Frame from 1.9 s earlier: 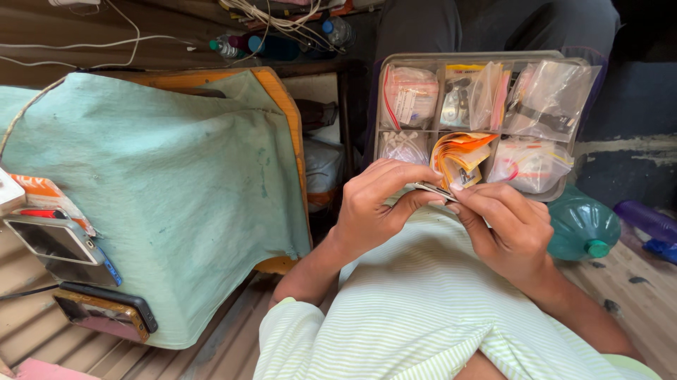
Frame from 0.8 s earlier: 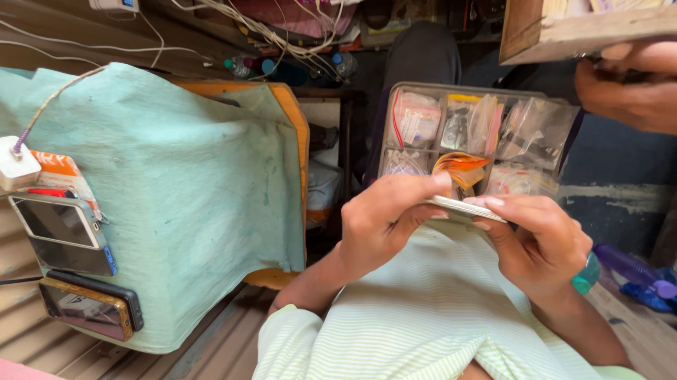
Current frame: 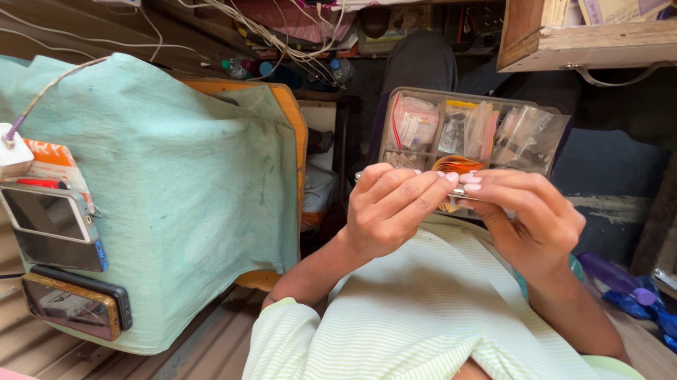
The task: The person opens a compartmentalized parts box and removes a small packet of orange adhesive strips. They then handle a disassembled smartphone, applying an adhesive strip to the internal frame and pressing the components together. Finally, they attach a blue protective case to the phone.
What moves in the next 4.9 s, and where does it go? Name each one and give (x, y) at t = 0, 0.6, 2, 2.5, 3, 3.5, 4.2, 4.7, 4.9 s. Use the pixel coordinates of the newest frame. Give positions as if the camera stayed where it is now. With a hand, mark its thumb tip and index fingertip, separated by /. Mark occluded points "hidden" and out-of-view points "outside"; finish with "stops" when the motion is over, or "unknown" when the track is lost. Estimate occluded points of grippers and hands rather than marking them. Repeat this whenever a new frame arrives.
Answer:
white smartphone: (450, 193) (460, 205) (443, 266) (424, 265) (428, 246) (430, 237) (448, 241) (464, 225) (475, 203)
left hand: (434, 194)/(449, 173) (434, 208)/(452, 188) (427, 266)/(433, 252) (403, 262)/(409, 250) (410, 243)/(410, 225) (429, 239)/(427, 218) (435, 250)/(434, 225) (443, 230)/(447, 209) (420, 197)/(425, 181)
right hand: (464, 190)/(477, 183) (470, 211)/(490, 199) (453, 275)/(458, 264) (440, 279)/(444, 264) (450, 261)/(455, 247) (447, 251)/(456, 240) (464, 247)/(477, 237) (477, 228)/(488, 220) (505, 205)/(524, 201)

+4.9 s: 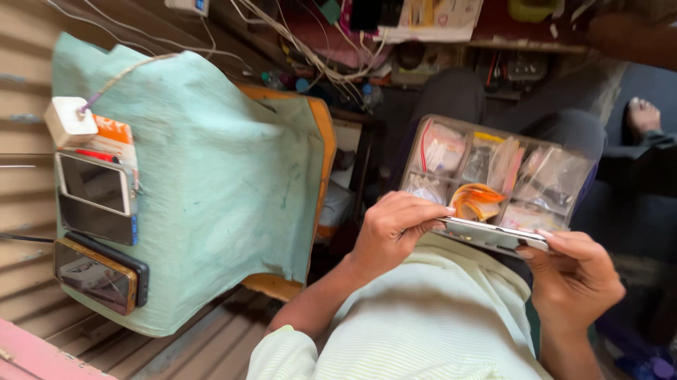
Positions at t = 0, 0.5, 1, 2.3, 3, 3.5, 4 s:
white smartphone: (493, 234) (477, 210) (508, 173) (568, 184) (470, 197) (478, 210) (485, 218)
left hand: (441, 220)/(447, 205) (441, 206)/(460, 193) (511, 95)/(523, 70) outside (462, 194)/(466, 182) (475, 205)/(479, 201) (480, 214)/(479, 207)
right hand: (521, 241)/(541, 239) (486, 225)/(487, 199) (518, 200)/(541, 169) (569, 216)/(607, 194) (496, 229)/(505, 204) (496, 221)/(506, 215) (491, 223)/(504, 217)

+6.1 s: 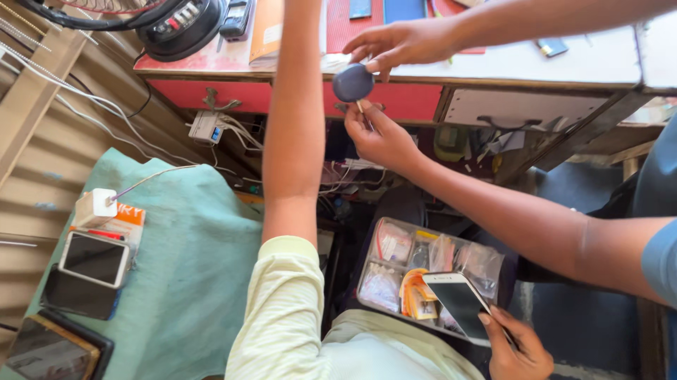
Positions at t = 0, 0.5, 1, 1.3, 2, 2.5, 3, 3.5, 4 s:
white smartphone: (463, 308) (479, 304) (472, 306) (468, 269) (443, 252) (415, 240) (407, 246) (404, 250) (396, 273)
blue phone case: (404, 9) (404, 9) (336, 7) (382, 174) (441, 242) (421, 236) (414, 239) (412, 245) (397, 273)
left hand: (366, 25)/(355, 20) outside outside (368, 187)/(361, 163) (429, 269)/(425, 234) (405, 255)/(401, 229) (402, 256)/(395, 228) (399, 255)/(389, 223) (378, 260)/(377, 247)
right hand: (485, 311)/(492, 309) (497, 296)/(503, 297) (491, 309)/(498, 308) (492, 276)/(503, 273) (460, 259)/(473, 253) (450, 276)/(452, 258) (446, 276)/(451, 262) (448, 282)/(454, 269) (439, 303)/(440, 287)

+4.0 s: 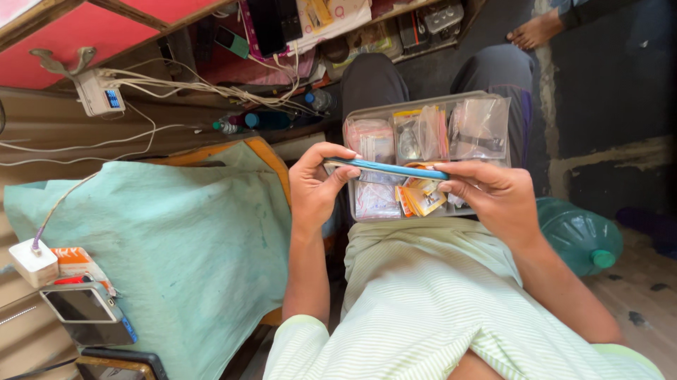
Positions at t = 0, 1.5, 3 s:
white smartphone: (386, 172) (403, 184) (413, 203)
blue phone case: (389, 168) (406, 179) (420, 199)
left hand: (360, 168)/(352, 153) (382, 192)/(383, 173) (406, 154)/(413, 150)
right hand: (446, 183)/(442, 165) (432, 181)/(430, 166) (442, 188)/(395, 192)

